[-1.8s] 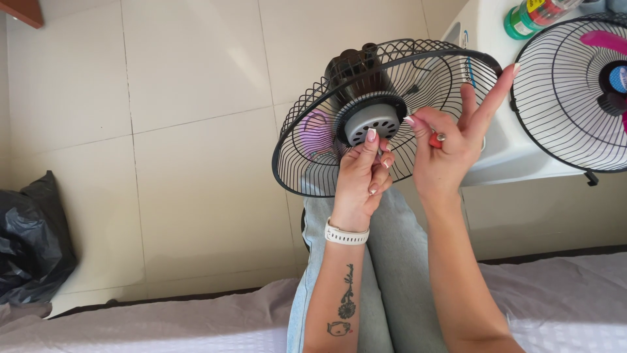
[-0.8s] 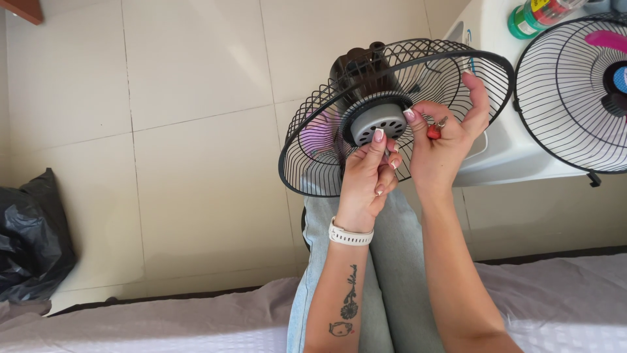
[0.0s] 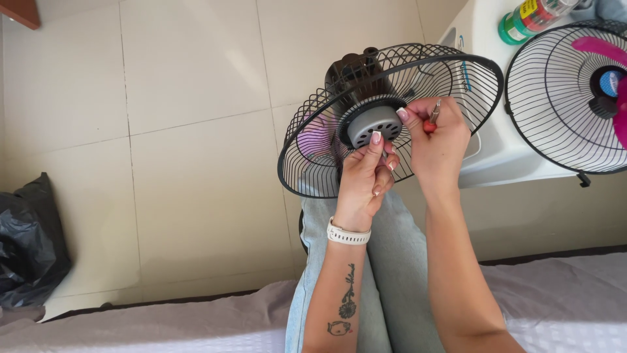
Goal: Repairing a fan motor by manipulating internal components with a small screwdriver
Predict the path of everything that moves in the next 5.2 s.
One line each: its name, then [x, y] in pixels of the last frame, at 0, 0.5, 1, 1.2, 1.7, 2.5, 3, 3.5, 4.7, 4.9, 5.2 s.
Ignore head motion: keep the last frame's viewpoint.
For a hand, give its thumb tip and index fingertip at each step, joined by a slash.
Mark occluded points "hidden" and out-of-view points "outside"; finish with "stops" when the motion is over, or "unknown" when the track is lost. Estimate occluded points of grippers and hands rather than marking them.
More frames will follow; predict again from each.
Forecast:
red and yellow screwdriver: [430, 126] [438, 129] [436, 133] [436, 134] [434, 133] [433, 136] [431, 134] [428, 139] [419, 158] [430, 153] [422, 157]
right hand: [402, 108]/[411, 114] [401, 117]/[410, 117] [400, 113]/[410, 117] [400, 114]/[410, 116] [403, 114]/[408, 117] [401, 116]/[406, 120] [399, 111]/[405, 118] [397, 115]/[404, 120] [422, 165]/[414, 138] [438, 154]/[425, 140] [414, 162]/[423, 142]

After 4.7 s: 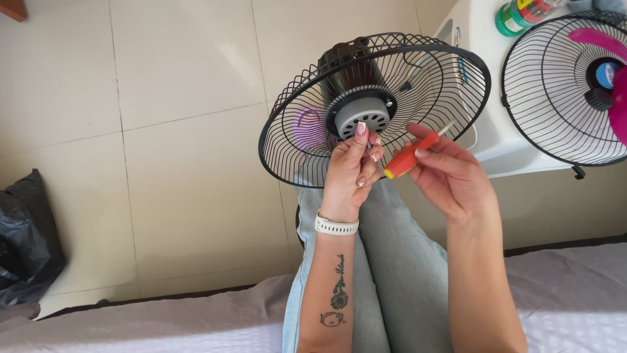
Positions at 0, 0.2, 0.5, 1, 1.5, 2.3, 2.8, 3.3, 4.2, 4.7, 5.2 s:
red and yellow screwdriver: [415, 152] [426, 147] [418, 150] [415, 146] [415, 145] [412, 144] [415, 142] [415, 146] [411, 138] [406, 143] [407, 141]
right hand: [418, 158]/[410, 131] [435, 147]/[421, 133] [410, 156]/[419, 136] [407, 148]/[416, 131] [405, 147]/[416, 129] [416, 147]/[412, 126] [399, 147]/[417, 138] [403, 155]/[433, 133] [437, 136]/[442, 132] [430, 148]/[434, 144] [424, 145]/[424, 156]

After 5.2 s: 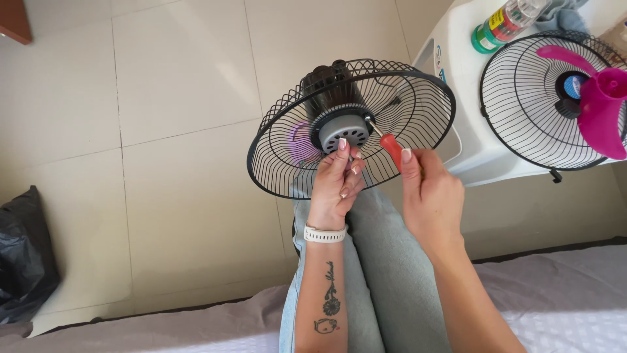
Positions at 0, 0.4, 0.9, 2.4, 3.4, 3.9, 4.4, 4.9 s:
red and yellow screwdriver: [392, 148] [392, 149] [386, 151] [388, 152] [395, 150] [409, 167] [381, 190] [420, 179]
small silver screw: hidden hidden hidden hidden hidden hidden [350, 177] [375, 167]
right hand: [407, 151]/[408, 162] [395, 159]/[404, 177] [398, 161]/[405, 186] [406, 161]/[399, 174] [401, 158]/[406, 166] [410, 175]/[403, 178] [350, 178]/[356, 174] [382, 162]/[383, 163]

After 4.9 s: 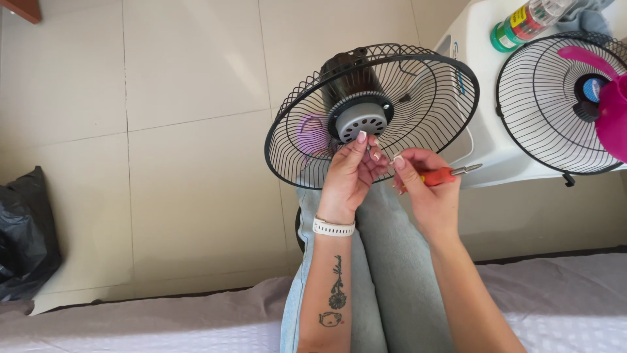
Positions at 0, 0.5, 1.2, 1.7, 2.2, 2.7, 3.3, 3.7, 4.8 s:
red and yellow screwdriver: [437, 176] [426, 103] [421, 107] [424, 103] [432, 102] [430, 107] [429, 106] [431, 108] [423, 139]
small silver screw: [391, 162] [374, 71] hidden hidden hidden hidden hidden hidden [371, 123]
left hand: [362, 133]/[375, 143] [366, 134]/[375, 144] [367, 135]/[340, 142] [364, 137]/[339, 139] [366, 137]/[339, 135] [363, 138]/[338, 136] [363, 138]/[336, 134] [363, 138]/[336, 133] [361, 135]/[331, 125]
right hand: [398, 157]/[399, 159] [379, 71]/[383, 71] [388, 63]/[383, 69] [382, 64]/[380, 69] [387, 61]/[387, 65] [382, 65]/[381, 71] [380, 66]/[379, 68] [380, 72]/[379, 74] [376, 129]/[376, 122]

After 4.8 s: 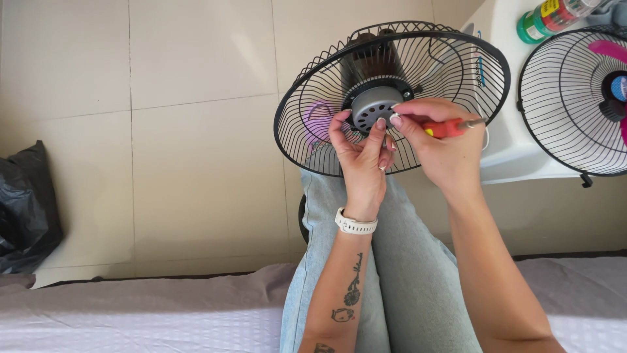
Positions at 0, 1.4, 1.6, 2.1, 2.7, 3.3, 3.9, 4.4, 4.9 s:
red and yellow screwdriver: [446, 128] [368, 96] [366, 101] [370, 99] [377, 95] [394, 94] [394, 151] [387, 139] [386, 138]
fan motor with black wire rear grille: [380, 100] [391, 95] stops
small silver screw: [392, 110] hidden hidden hidden hidden hidden [363, 99] stops
left hand: [378, 122]/[347, 110] [395, 133]/[364, 115] [391, 132]/[361, 113] [393, 132]/[363, 111] [394, 131]/[364, 113] [390, 125]/[363, 113] [389, 124]/[360, 114] [385, 132]/[356, 110] [386, 135]/[355, 111]
right hand: [396, 116]/[397, 108] [374, 94]/[375, 94] [370, 98]/[369, 96] [375, 97]/[369, 98] [377, 93]/[376, 94] [375, 99]/[387, 85] [390, 158]/[400, 147] [387, 141]/[395, 135] [385, 140]/[392, 136]

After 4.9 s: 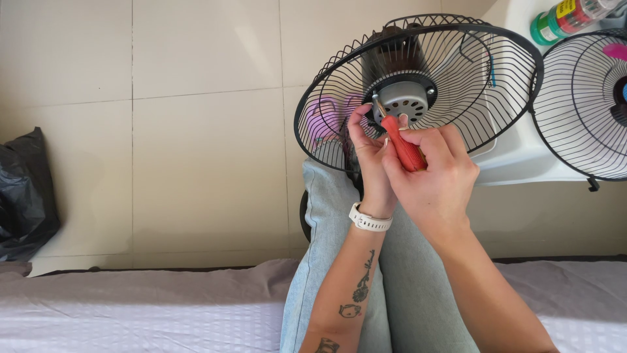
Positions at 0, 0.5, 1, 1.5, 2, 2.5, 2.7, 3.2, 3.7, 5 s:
right hand: [398, 139]/[405, 135] [397, 139]/[406, 133] [385, 144]/[401, 134] [403, 142]/[407, 132] [388, 149]/[403, 134] [397, 151]/[400, 138] [386, 155]/[403, 137] [390, 144]/[403, 135] [395, 157]/[403, 142] [397, 151]/[406, 136]

